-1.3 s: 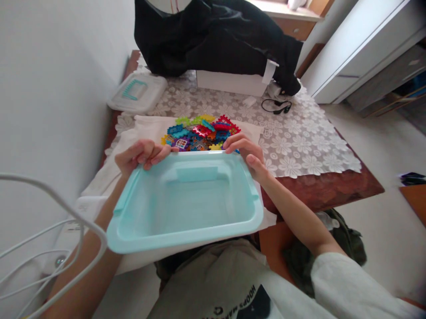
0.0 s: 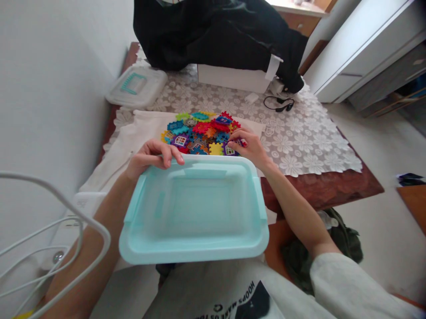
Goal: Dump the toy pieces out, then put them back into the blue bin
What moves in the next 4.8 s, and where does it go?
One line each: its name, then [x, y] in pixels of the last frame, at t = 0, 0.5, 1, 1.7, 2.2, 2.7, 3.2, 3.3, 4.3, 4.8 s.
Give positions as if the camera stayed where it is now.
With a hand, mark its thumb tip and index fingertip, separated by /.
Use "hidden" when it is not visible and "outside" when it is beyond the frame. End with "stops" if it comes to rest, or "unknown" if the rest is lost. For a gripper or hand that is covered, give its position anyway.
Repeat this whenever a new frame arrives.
light blue plastic bin: [196, 209] [196, 208] [200, 203] [200, 203] [200, 202] [200, 203] [200, 203] [200, 203] [202, 200] [203, 200]
purple window tile: [230, 149] [220, 180] [184, 201] stops
lime green tile: hidden hidden hidden [236, 137] [199, 188] stops
yellow tile: [216, 149] [216, 149] [216, 149] [216, 149] [216, 149] [219, 134] [222, 136] [223, 136] [225, 137] [227, 137]
left hand: [170, 163]/[162, 163] [172, 161]/[166, 163] [176, 162]/[170, 163] [177, 159]/[172, 160] stops
right hand: [226, 142]/[230, 143] [245, 143]/[232, 153] [226, 145]/[225, 146] [242, 128]/[245, 132] [225, 143]/[225, 134] [225, 145]/[224, 136] [222, 146]/[222, 146] [223, 146]/[226, 145] [239, 131]/[228, 138] [225, 143]/[223, 137]

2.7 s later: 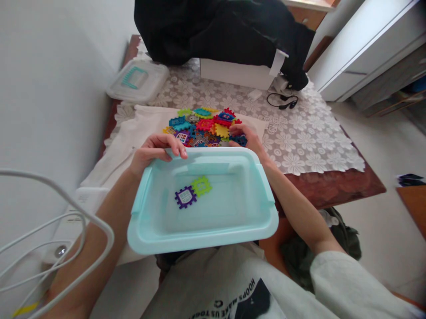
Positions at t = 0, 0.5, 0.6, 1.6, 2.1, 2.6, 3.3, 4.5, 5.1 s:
yellow tile: [222, 130] [226, 133] [226, 133] [228, 134] [229, 134] [234, 131] [221, 182] stops
lime green tile: hidden hidden hidden hidden hidden [230, 142] [231, 141] [219, 202] [219, 202]
red four-hole tile: hidden hidden hidden hidden hidden hidden [217, 129] [221, 130] [241, 125]
right hand: [227, 142]/[226, 133] [224, 144]/[224, 143] [225, 143]/[228, 143] [242, 128]/[230, 135] [227, 140]/[225, 134] [239, 129]/[235, 130] [226, 144]/[223, 137] [226, 143]/[223, 134] [248, 123]/[245, 126]

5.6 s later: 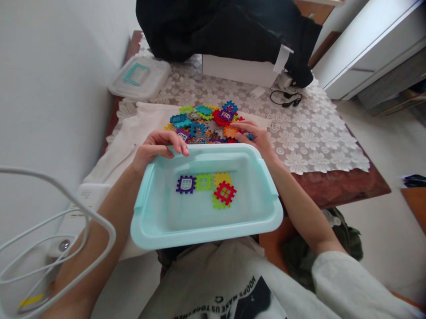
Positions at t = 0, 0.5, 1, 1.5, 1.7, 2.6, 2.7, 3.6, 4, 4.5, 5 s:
orange tile: [230, 132] [234, 129] [239, 143] [233, 180] stops
plain gray tile: hidden hidden hidden [222, 133] [225, 134] [227, 144] [224, 142] [234, 135] [238, 132] [219, 181] [219, 181]
right hand: [233, 135]/[228, 129] [237, 129]/[237, 131] [247, 142]/[239, 140] [228, 141]/[225, 133] [231, 139]/[230, 139] [254, 127]/[242, 138] [237, 131]/[232, 129] [224, 146]/[221, 146] [245, 129]/[242, 128] [259, 122]/[236, 132] [230, 140]/[228, 141]

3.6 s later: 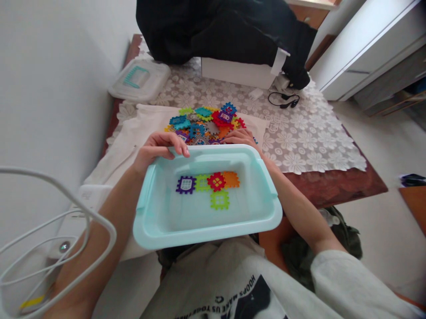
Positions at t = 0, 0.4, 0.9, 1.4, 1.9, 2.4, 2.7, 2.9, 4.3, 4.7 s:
plain gray tile: [233, 136] [238, 133] [218, 181] stops
red tile: hidden hidden [237, 140] [237, 139] [255, 132] [233, 176] stops
blue four-hole tile: hidden hidden hidden hidden [239, 140] [239, 140] [238, 139] [237, 139] [241, 139] [245, 150]
right hand: [224, 147]/[221, 147] [244, 130]/[241, 129] [257, 123]/[235, 133] [229, 141]/[228, 142] [262, 123]/[252, 124] [251, 126]/[230, 134] [227, 144]/[223, 135] [228, 142]/[226, 138] [234, 135]/[237, 136] [260, 126]/[246, 136]

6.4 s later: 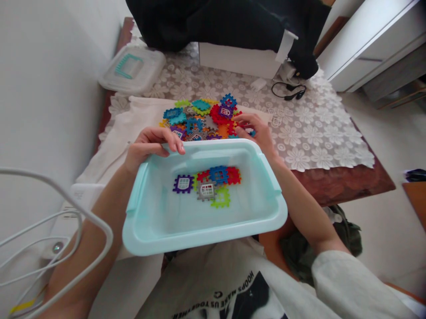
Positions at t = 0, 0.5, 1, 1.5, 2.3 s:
yellow tile: hidden hidden [240, 123] [240, 127] [181, 170]
right hand: [233, 127]/[232, 125] [227, 140]/[226, 142] [229, 140]/[227, 141] [235, 125]/[242, 121] [225, 137]/[220, 126]

